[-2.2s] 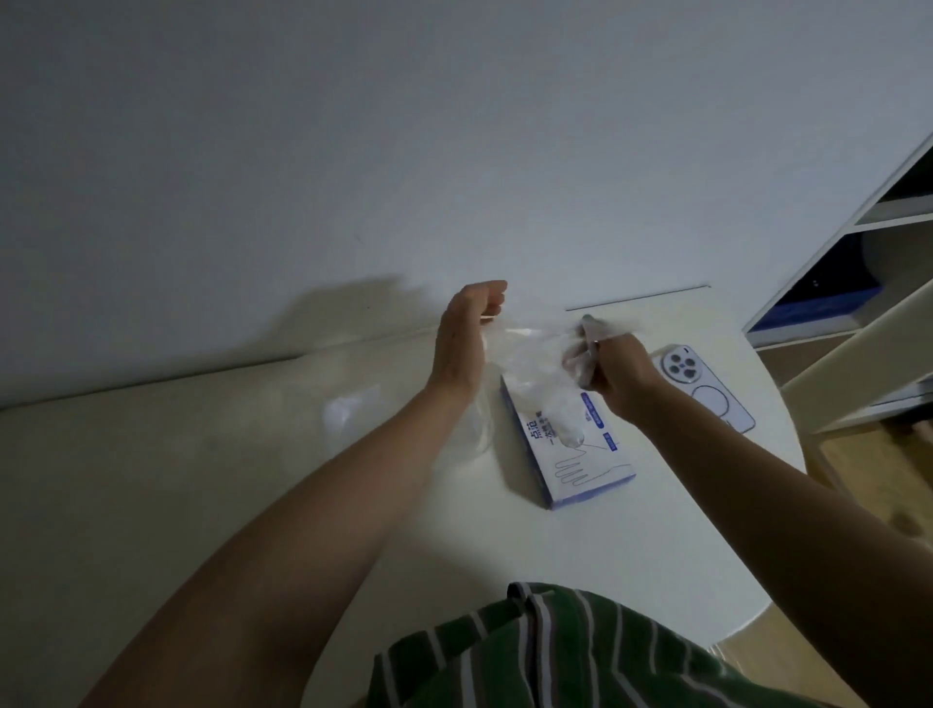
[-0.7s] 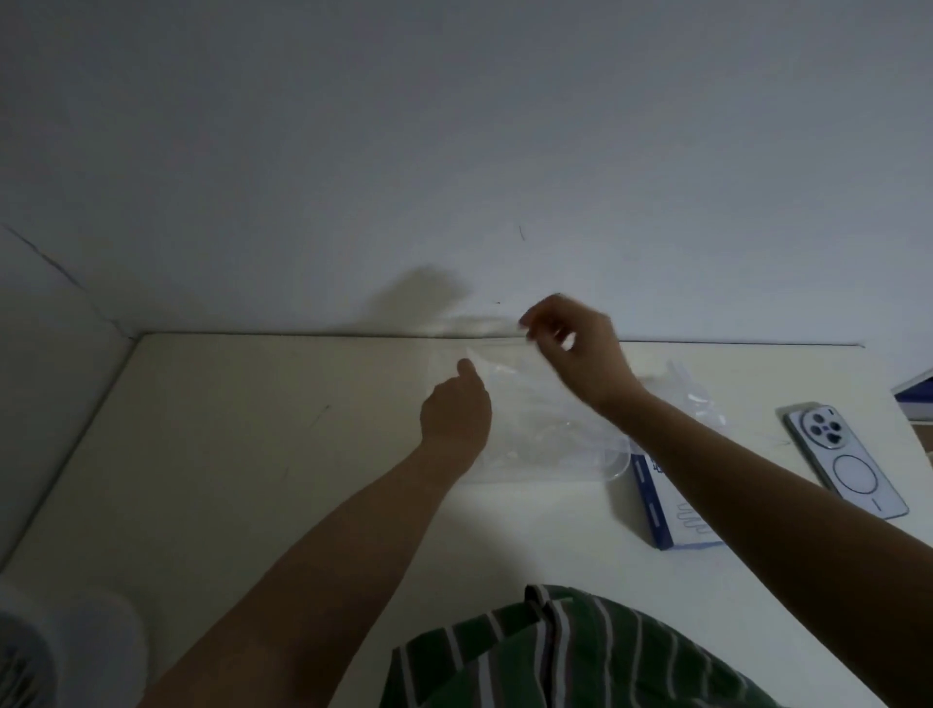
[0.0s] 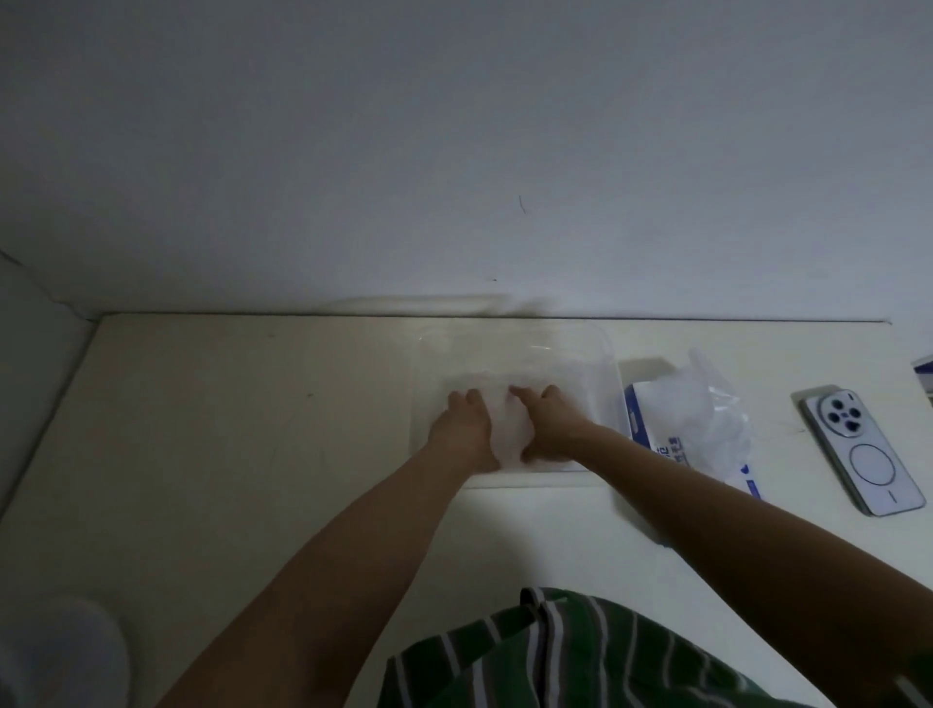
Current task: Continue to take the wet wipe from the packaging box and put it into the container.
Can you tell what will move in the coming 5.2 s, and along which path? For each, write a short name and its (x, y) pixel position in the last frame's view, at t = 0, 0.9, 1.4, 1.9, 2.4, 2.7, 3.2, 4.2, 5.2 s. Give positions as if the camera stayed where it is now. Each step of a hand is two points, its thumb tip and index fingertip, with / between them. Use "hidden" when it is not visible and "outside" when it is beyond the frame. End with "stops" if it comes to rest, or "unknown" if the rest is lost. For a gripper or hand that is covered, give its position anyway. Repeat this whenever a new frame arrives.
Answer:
clear disposable plastic glove: (510, 420) (594, 474) (594, 474) (594, 474) hidden hidden hidden hidden hidden
clear disposable plastic glove: (703, 416) (703, 416) (727, 421) (763, 404) (635, 434) (556, 429) (514, 425) (501, 422) (506, 421)
left hand: (498, 460)/(470, 392) (577, 377)/(574, 365) (675, 469)/(675, 450) (678, 366)/(674, 368) (601, 361)/(585, 380) (511, 344)/(512, 359) (449, 368)/(444, 360) (474, 462)/(452, 377) (689, 484)/(666, 425)
right hand: (517, 455)/(512, 382) (633, 321)/(628, 316) (734, 435)/(739, 453) (778, 393)/(762, 414) (634, 391)/(622, 422) (542, 380)/(568, 326) (529, 360)/(508, 353) (524, 457)/(515, 380) (695, 451)/(707, 466)

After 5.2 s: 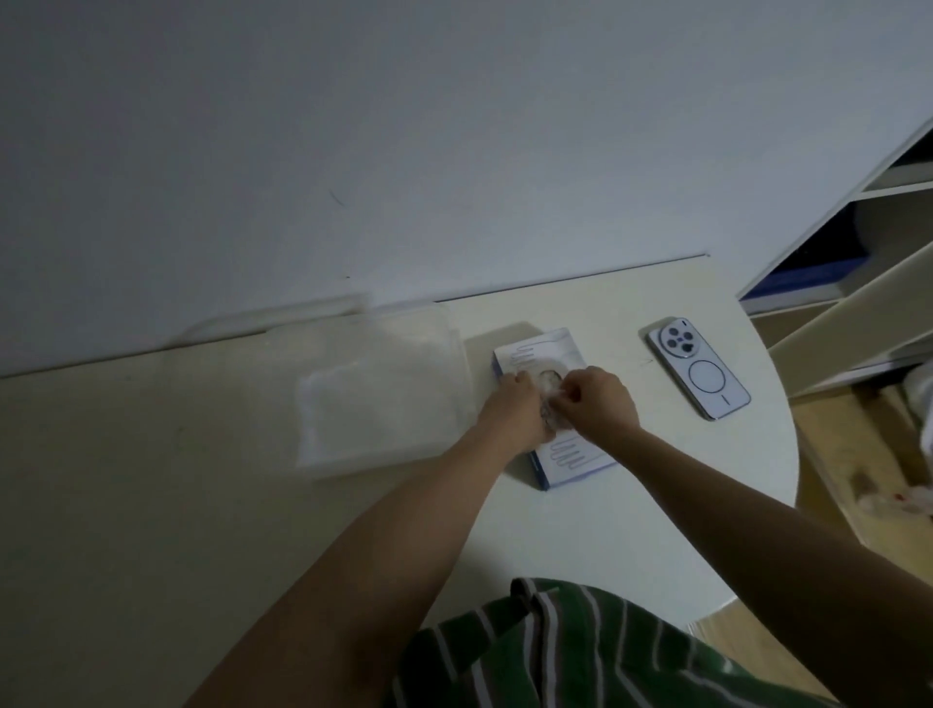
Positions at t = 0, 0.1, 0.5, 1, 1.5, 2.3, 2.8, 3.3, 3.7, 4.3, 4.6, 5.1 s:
clear disposable plastic glove: (553, 406) (562, 403) (566, 386) (599, 365) (444, 376) (365, 401) (374, 409) (394, 404) (394, 404) (394, 404) (394, 404) hidden
clear disposable plastic glove: hidden hidden hidden hidden hidden hidden hidden hidden hidden (582, 381) (585, 380) (640, 317)
left hand: (551, 428)/(527, 380) (548, 441)/(526, 381) (548, 444)/(525, 380) (521, 350)/(544, 360) (394, 303)/(395, 316) (320, 386)/(335, 360) (353, 444)/(322, 379) (389, 335)/(385, 324) (558, 393)/(546, 367) (558, 430)/(535, 376) stops
right hand: (554, 397)/(564, 408) (552, 387)/(569, 398) (570, 382)/(586, 393) (611, 320)/(602, 322) (487, 333)/(502, 323) (391, 437)/(380, 385) (411, 441)/(391, 372) (428, 327)/(426, 329) (553, 401)/(542, 382) (571, 367)/(578, 368) (575, 377)/(584, 381) (638, 325)/(623, 336)

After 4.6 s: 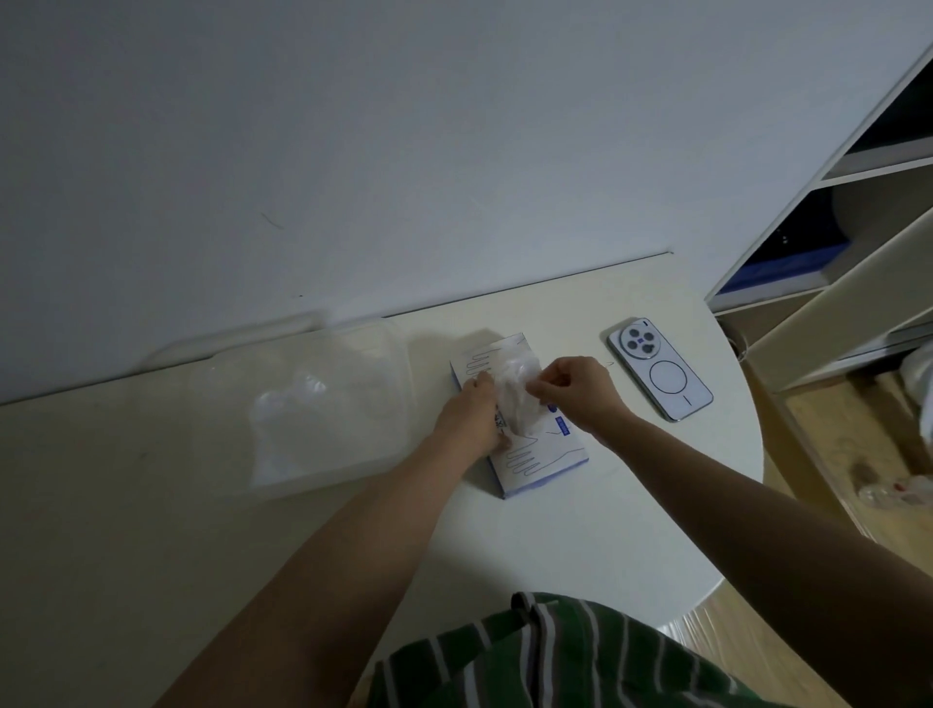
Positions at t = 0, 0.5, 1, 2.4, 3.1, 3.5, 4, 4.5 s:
clear disposable plastic glove: (519, 391) (559, 326) (482, 334) (292, 409) (320, 421) (309, 432) stops
clear disposable plastic glove: hidden hidden hidden (529, 376) (529, 376) (529, 376) (525, 380) (540, 332)
left hand: (510, 438)/(489, 385) (508, 439)/(488, 391) (417, 281)/(472, 315) (259, 398)/(263, 370) (330, 480)/(309, 394) (331, 367)/(334, 362) (512, 404)/(502, 370) (511, 430)/(492, 384)
right hand: (526, 385)/(536, 389) (582, 331)/(568, 343) (527, 319)/(515, 355) (350, 436)/(332, 403) (367, 453)/(376, 379) (363, 335)/(361, 334) (519, 402)/(541, 397) (574, 316)/(553, 332)

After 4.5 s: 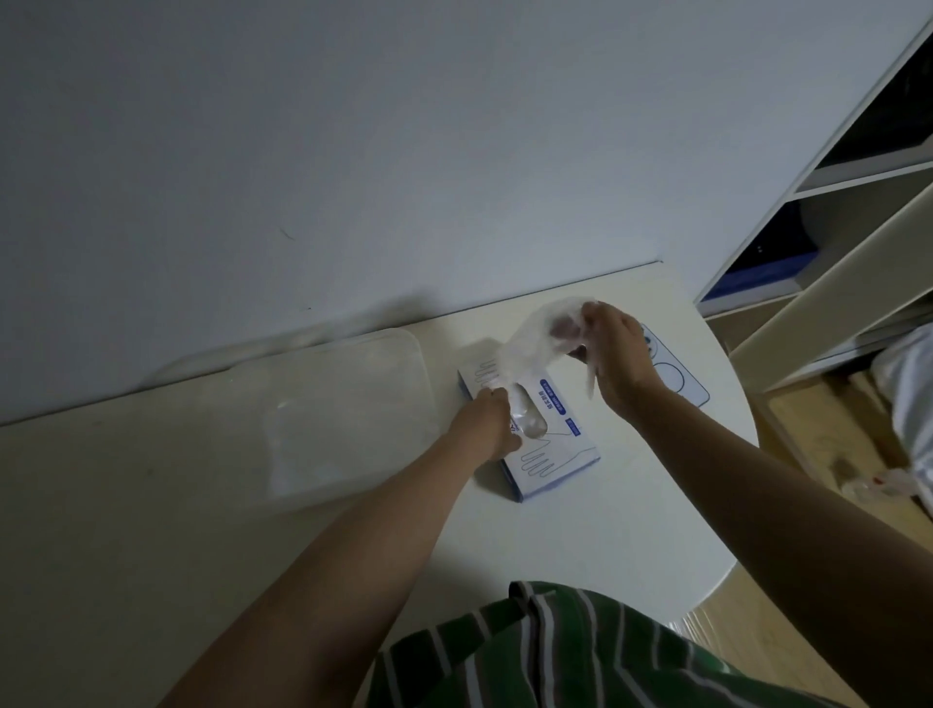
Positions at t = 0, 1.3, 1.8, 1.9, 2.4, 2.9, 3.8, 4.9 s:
clear disposable plastic glove: (551, 336) (339, 405) (342, 420) (338, 439) (350, 439) (357, 442) (347, 438) hidden
left hand: (522, 433)/(500, 390) (264, 378)/(275, 385) (268, 387)/(271, 398) (270, 386)/(272, 398) (333, 454)/(319, 413) (337, 488)/(298, 409) (518, 406)/(507, 381) (463, 302)/(490, 342)
right hand: (583, 320)/(563, 336) (390, 384)/(410, 412) (327, 347)/(313, 352) (323, 402)/(308, 404) (360, 473)/(338, 405) (389, 465)/(373, 393) (526, 404)/(530, 402) (547, 337)/(528, 350)

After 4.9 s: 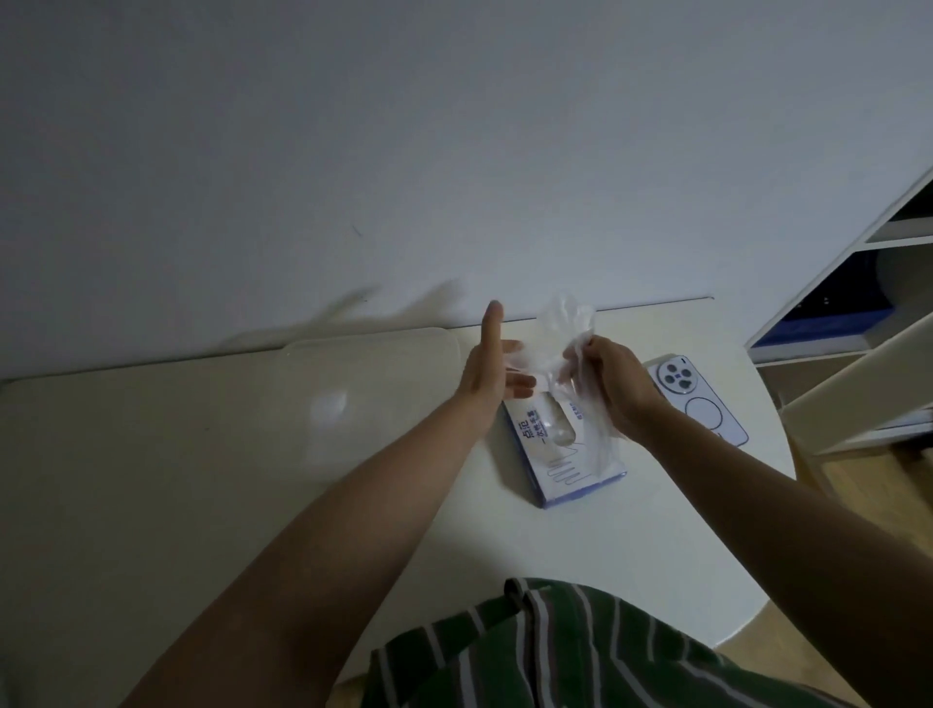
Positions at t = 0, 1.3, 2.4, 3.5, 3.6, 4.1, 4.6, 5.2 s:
clear disposable plastic glove: (569, 372) (373, 423) (386, 429) (378, 420) (378, 420) hidden hidden hidden
clear disposable plastic glove: hidden hidden hidden (556, 441) (560, 421) (573, 387) (465, 368) (354, 411)
left hand: (507, 308)/(528, 350) (322, 396)/(317, 378) (361, 440)/(349, 401) (547, 473)/(535, 419) (546, 473)/(534, 419) (510, 347)/(532, 379) (428, 355)/(438, 356) (334, 338)/(352, 360)
right hand: (584, 352)/(564, 361) (383, 405)/(369, 394) (392, 425)/(390, 396) (551, 429)/(556, 428) (561, 398)/(563, 399) (578, 370)/(580, 388) (496, 325)/(482, 346) (387, 373)/(385, 382)

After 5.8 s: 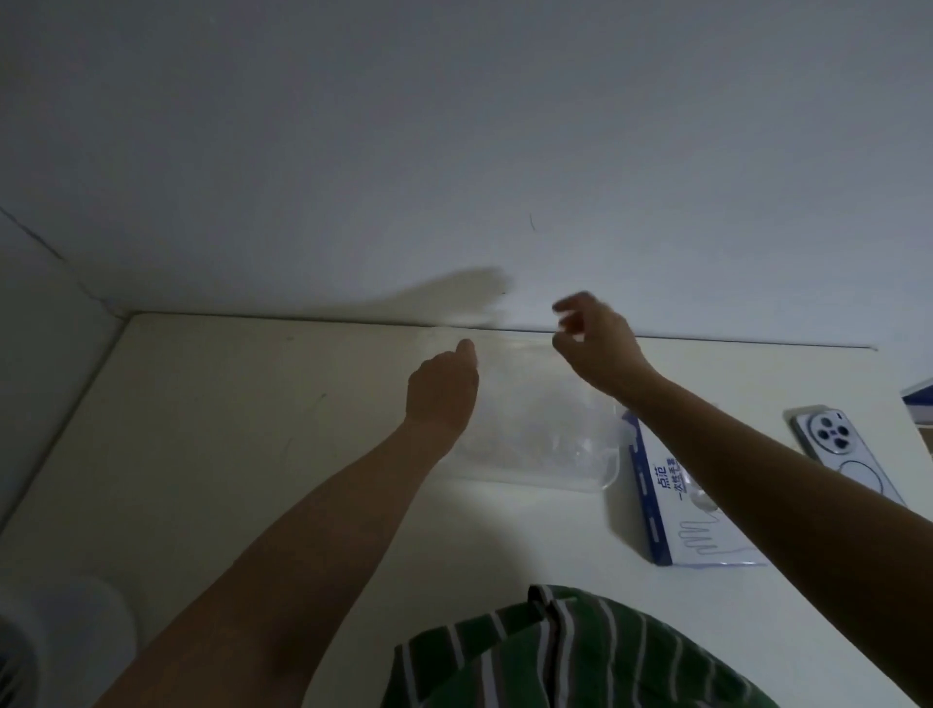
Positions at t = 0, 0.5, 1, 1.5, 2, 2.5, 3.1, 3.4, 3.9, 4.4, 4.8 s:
clear disposable plastic glove: (525, 416) (509, 414) (502, 423) (553, 435) (553, 435) (553, 435) hidden hidden hidden hidden hidden
clear disposable plastic glove: hidden hidden hidden hidden hidden (726, 457) (758, 437) (664, 412) (512, 414) (502, 421) (500, 425)
left hand: (462, 354)/(465, 361) (467, 389)/(477, 374) (479, 465)/(465, 378) (530, 369)/(527, 363) (697, 470)/(683, 437) (679, 508)/(669, 448) (726, 366)/(726, 401) (608, 347)/(601, 362) (466, 354)/(457, 360) (484, 444)/(477, 388) (478, 466)/(466, 380)
right hand: (561, 335)/(558, 315) (515, 440)/(498, 397) (521, 468)/(520, 390) (580, 358)/(564, 358) (694, 474)/(689, 461) (749, 429)/(745, 435) (806, 391)/(779, 393) (721, 385)/(690, 380) (540, 387)/(520, 373) (514, 437)/(501, 390) (515, 466)/(515, 385)

